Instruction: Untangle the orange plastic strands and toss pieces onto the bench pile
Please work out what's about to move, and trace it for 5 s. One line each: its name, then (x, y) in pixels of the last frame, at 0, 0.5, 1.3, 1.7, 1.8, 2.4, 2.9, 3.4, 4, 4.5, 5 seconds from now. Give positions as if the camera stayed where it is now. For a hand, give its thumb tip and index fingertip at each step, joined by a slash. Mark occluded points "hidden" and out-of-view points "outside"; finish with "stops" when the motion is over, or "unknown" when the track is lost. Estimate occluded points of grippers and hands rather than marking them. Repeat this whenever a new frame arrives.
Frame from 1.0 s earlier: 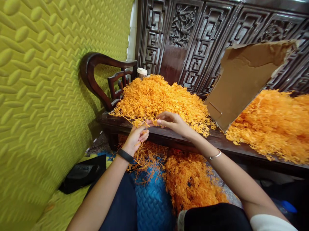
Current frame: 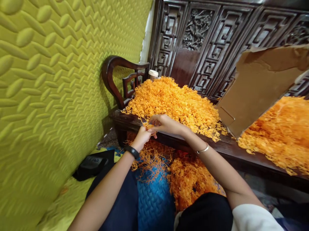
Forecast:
orange plastic branched strand: (147, 126) (145, 125) (154, 130) (153, 130) (149, 131) (154, 125) (159, 132) (159, 127) (161, 130) (159, 132) (157, 134)
left hand: (158, 129)/(156, 135) (145, 117)/(147, 123) (153, 119)/(151, 128) (155, 122)/(148, 133) (153, 121)/(147, 134) (161, 128)/(162, 122) (168, 134)/(167, 132) (162, 123)/(161, 130) (159, 122)/(160, 123) (160, 123)/(159, 127) (163, 126)/(159, 132)
right hand: (149, 131)/(150, 127) (148, 122)/(152, 120) (161, 127)/(162, 125) (165, 131)/(166, 129) (167, 132)/(167, 130) (189, 104)/(192, 101) (160, 132)/(158, 128) (162, 125)/(164, 123) (165, 123)/(166, 121) (165, 126)/(162, 127) (161, 129)/(162, 128)

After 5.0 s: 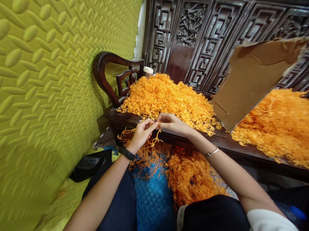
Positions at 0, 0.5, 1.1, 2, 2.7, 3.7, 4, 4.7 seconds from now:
orange plastic branched strand: (153, 131) (156, 136) (152, 134) (145, 126) (148, 130) (148, 146) hidden hidden
left hand: (158, 123)/(155, 129) (159, 125)/(149, 134) (153, 121)/(143, 132) (143, 111)/(143, 122) (137, 113)/(136, 132) (152, 146)/(150, 146) (158, 148)/(158, 145) (190, 200)/(184, 197)
right hand: (157, 126)/(158, 125) (159, 133)/(162, 137) (156, 133)/(161, 139) (167, 107)/(166, 110) (176, 111)/(172, 118) (189, 174)/(186, 172) (188, 172)/(186, 168) (227, 150)/(225, 155)

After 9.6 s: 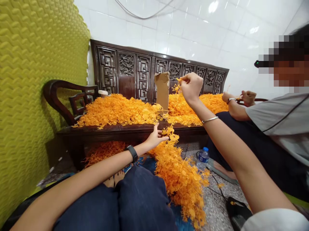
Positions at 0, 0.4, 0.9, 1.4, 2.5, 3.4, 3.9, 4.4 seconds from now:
orange plastic branched strand: (172, 106) (180, 100) (180, 87) (183, 64) (121, 148) (125, 162) (117, 164) (119, 157)
left hand: (169, 137)/(158, 124) (171, 148)/(169, 142) (166, 131)/(161, 127) (166, 125)/(159, 119) (133, 124)/(124, 113) (132, 152)/(130, 154) (122, 149)/(119, 151) (121, 147)/(120, 148)
right hand: (185, 81)/(181, 81) (197, 69)/(192, 69) (202, 46)/(200, 50) (207, 16)/(208, 11) (134, 99)/(138, 100) (137, 147)/(136, 143) (138, 167)/(137, 168) unknown

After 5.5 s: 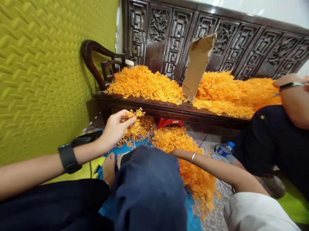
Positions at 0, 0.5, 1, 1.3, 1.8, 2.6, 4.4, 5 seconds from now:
orange plastic branched strand: (135, 124) (142, 113) (145, 115) (141, 112) (128, 102) (119, 101) hidden (119, 150)
left hand: (138, 119)/(135, 120) (148, 106)/(148, 108) (152, 106)/(149, 109) (148, 93)/(146, 95) (133, 59)/(135, 60) (129, 75)/(127, 75) unknown

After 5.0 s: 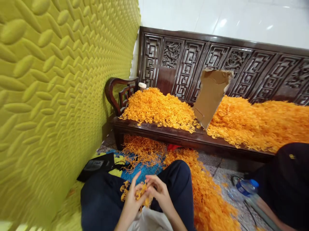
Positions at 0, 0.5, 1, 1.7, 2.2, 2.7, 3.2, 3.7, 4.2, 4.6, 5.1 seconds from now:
orange plastic branched strand: (140, 195) (147, 194) (179, 166) (153, 154) (146, 150) (146, 150) (154, 156) (151, 168) (147, 158) (149, 165) (156, 179)
left hand: (148, 189)/(142, 171) (155, 191)/(154, 197) (178, 159)/(180, 162) (153, 147)/(153, 149) (147, 145)/(146, 145) (146, 147)/(146, 148) (153, 150)/(153, 152) (154, 159)/(154, 161) (148, 153)/(148, 155) (152, 154)/(150, 158) (159, 165)/(157, 172)
right hand: (149, 187)/(145, 180) (158, 183)/(158, 185) (191, 135)/(192, 138) unknown

